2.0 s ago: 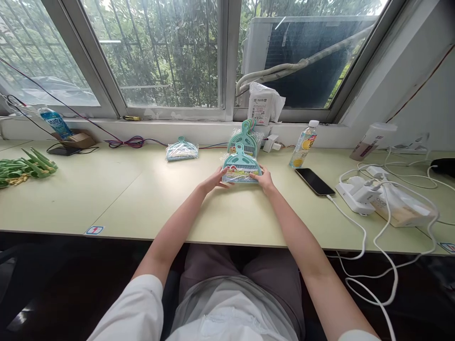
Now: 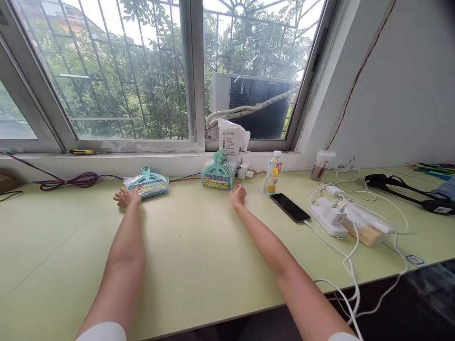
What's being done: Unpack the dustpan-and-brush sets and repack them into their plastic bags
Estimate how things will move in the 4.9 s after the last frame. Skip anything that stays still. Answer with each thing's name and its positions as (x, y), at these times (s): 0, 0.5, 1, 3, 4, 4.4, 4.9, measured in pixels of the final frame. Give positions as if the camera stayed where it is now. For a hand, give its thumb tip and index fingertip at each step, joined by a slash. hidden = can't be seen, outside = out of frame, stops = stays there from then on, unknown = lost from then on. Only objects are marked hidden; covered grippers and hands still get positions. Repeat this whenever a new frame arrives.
teal dustpan: (218, 175) (219, 176) (217, 189) (216, 209) (255, 210) (261, 209) (260, 207)
small teal hand brush: (218, 173) (219, 174) (217, 187) (215, 205) (253, 207) (258, 207) (257, 206)
colorful paper label card: (216, 183) (217, 184) (216, 197) (224, 210) (263, 209) stops
clear plastic bag: (218, 177) (219, 178) (217, 191) (210, 204) (123, 234) (115, 235) (115, 235)
bagged green dustpan-and-brush set: hidden hidden (223, 168) (223, 168) (223, 168) (211, 204) (213, 184)
left hand: (138, 189)/(126, 191) (153, 188)/(148, 177) (193, 198)/(189, 192) (191, 192)/(196, 198) (154, 197)/(147, 186) (205, 219)/(200, 195) (211, 197)/(200, 181)
right hand: (232, 191)/(235, 185) (231, 187)/(232, 186) (235, 196)/(236, 191) (229, 204)/(232, 198) (265, 206)/(265, 200) (269, 207)/(272, 202) (267, 207)/(271, 203)

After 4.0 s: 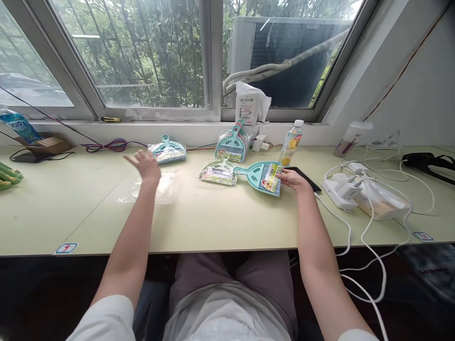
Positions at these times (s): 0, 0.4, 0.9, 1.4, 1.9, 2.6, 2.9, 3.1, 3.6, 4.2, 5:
teal dustpan: (262, 177) (268, 177) (269, 175) (270, 167) (271, 168) (228, 178) (220, 179) (218, 180) (215, 180) (213, 183) (214, 186)
small teal hand brush: (261, 176) (266, 177) (265, 176) (265, 172) (264, 172) (218, 183) (216, 184) (217, 185) (218, 185) (218, 187) (229, 176)
colorful paper label card: (271, 179) (277, 179) (278, 176) (279, 167) (278, 169) (258, 174) (255, 187) stops
bagged green dustpan-and-brush set: (218, 173) (223, 172) (225, 154) (231, 142) stops
left hand: (173, 161)/(166, 151) (217, 183)/(213, 163) (223, 166)/(213, 150) (228, 153)/(220, 139) (231, 156)/(234, 150) (207, 176)/(205, 169) (204, 175)/(202, 168) (203, 175)/(203, 169) (203, 175)/(203, 169) (203, 175)/(205, 178) (207, 173)/(209, 176)
right hand: (273, 176)/(275, 171) (277, 178)/(281, 174) (275, 178)/(280, 175) (276, 173)/(279, 170) (275, 175)/(278, 170) (251, 176)/(256, 180) (287, 168)/(300, 165) (286, 172)/(304, 166) (285, 172)/(302, 169) (279, 166)/(287, 161) (220, 168)/(221, 173)

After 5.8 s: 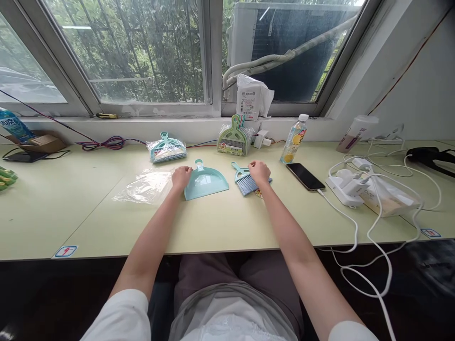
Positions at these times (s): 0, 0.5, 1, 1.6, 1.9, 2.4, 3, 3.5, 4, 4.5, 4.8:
teal dustpan: (205, 182) (207, 183) (207, 182) (208, 182) (208, 182) (208, 182) (208, 182) (208, 182) (201, 182) (224, 188) (225, 189)
small teal hand brush: (246, 181) (251, 180) (258, 180) (246, 182) (247, 182) (244, 181) (243, 181) (243, 181) (241, 183) (232, 189) (234, 189)
colorful paper label card: (259, 192) (259, 192) (259, 192) (259, 192) (269, 183) (266, 179) hidden hidden (270, 179) stops
left hand: (192, 168)/(193, 171) (193, 170)/(194, 171) (194, 170)/(195, 172) (212, 168)/(213, 164) (242, 198)/(246, 188) (240, 197)/(244, 188) (223, 175)/(227, 171) (189, 168)/(186, 172) (193, 173)/(192, 177) (216, 180)/(214, 187) (211, 179)/(216, 172)
right hand: (253, 166)/(251, 167) (271, 178)/(269, 174) (272, 175)/(273, 172) (265, 180)/(269, 176) (273, 177)/(273, 175) (267, 178)/(261, 172) unknown

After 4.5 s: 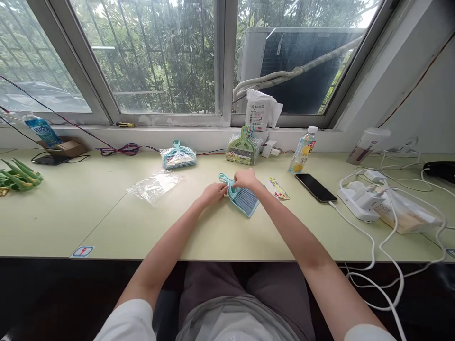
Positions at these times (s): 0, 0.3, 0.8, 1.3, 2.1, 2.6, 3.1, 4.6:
teal dustpan: (242, 196) (241, 196) (242, 198) (248, 194) (252, 190) (255, 189) stops
left hand: (225, 187)/(223, 194) (220, 186)/(225, 179) (219, 187)/(222, 189) (220, 187)/(222, 189) (217, 185)/(222, 185) stops
right hand: (234, 185)/(237, 184) (235, 189)/(238, 186) (231, 189)/(233, 188) (229, 189)/(231, 187) (302, 184)/(319, 178) (302, 189)/(316, 183) (296, 188)/(311, 176) (304, 189)/(312, 179)

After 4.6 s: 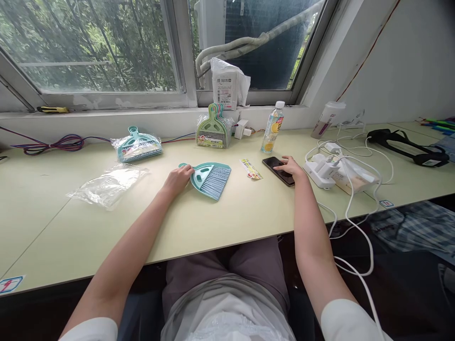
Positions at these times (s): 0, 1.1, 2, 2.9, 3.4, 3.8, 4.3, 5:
right hand: (274, 168)/(281, 157) (275, 170)/(279, 158) (277, 171)/(280, 159) (277, 171)/(281, 159) (276, 170)/(280, 159) (276, 170)/(280, 159) (272, 166)/(285, 157) (276, 166)/(290, 158)

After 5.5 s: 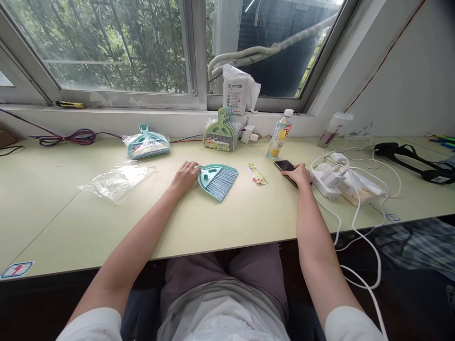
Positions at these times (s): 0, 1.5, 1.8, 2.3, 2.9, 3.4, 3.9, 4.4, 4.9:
teal dustpan: (217, 181) (208, 177) (204, 171) (208, 172) (211, 165) (214, 163) (222, 161) (218, 164) (214, 171)
small teal hand brush: (217, 181) (208, 178) (202, 170) (207, 171) (210, 164) (213, 162) (220, 160) (216, 163) (212, 170)
colorful paper label card: (257, 174) (257, 180) (212, 172) (215, 175) (217, 170) (220, 167) (226, 166) (224, 167) (221, 172)
clear plastic bag: (118, 181) (118, 181) (118, 181) (118, 181) (118, 181) (118, 181) (164, 169) (183, 166) (170, 150)
left hand: (197, 173)/(201, 172) (195, 172)/(190, 172) (201, 170)/(196, 170) (209, 177)/(202, 169) (209, 174)/(198, 161) (173, 163)/(166, 153) (181, 162)/(181, 156) (181, 174)/(184, 174) (172, 162)/(174, 164)
right hand: (281, 172)/(295, 168) (246, 172)/(251, 170) (222, 164)/(226, 164) (222, 168)/(225, 168) (217, 168)/(220, 166) (220, 169)/(223, 166) (226, 167)/(229, 164) (225, 168)/(226, 165) (222, 173)/(221, 169)

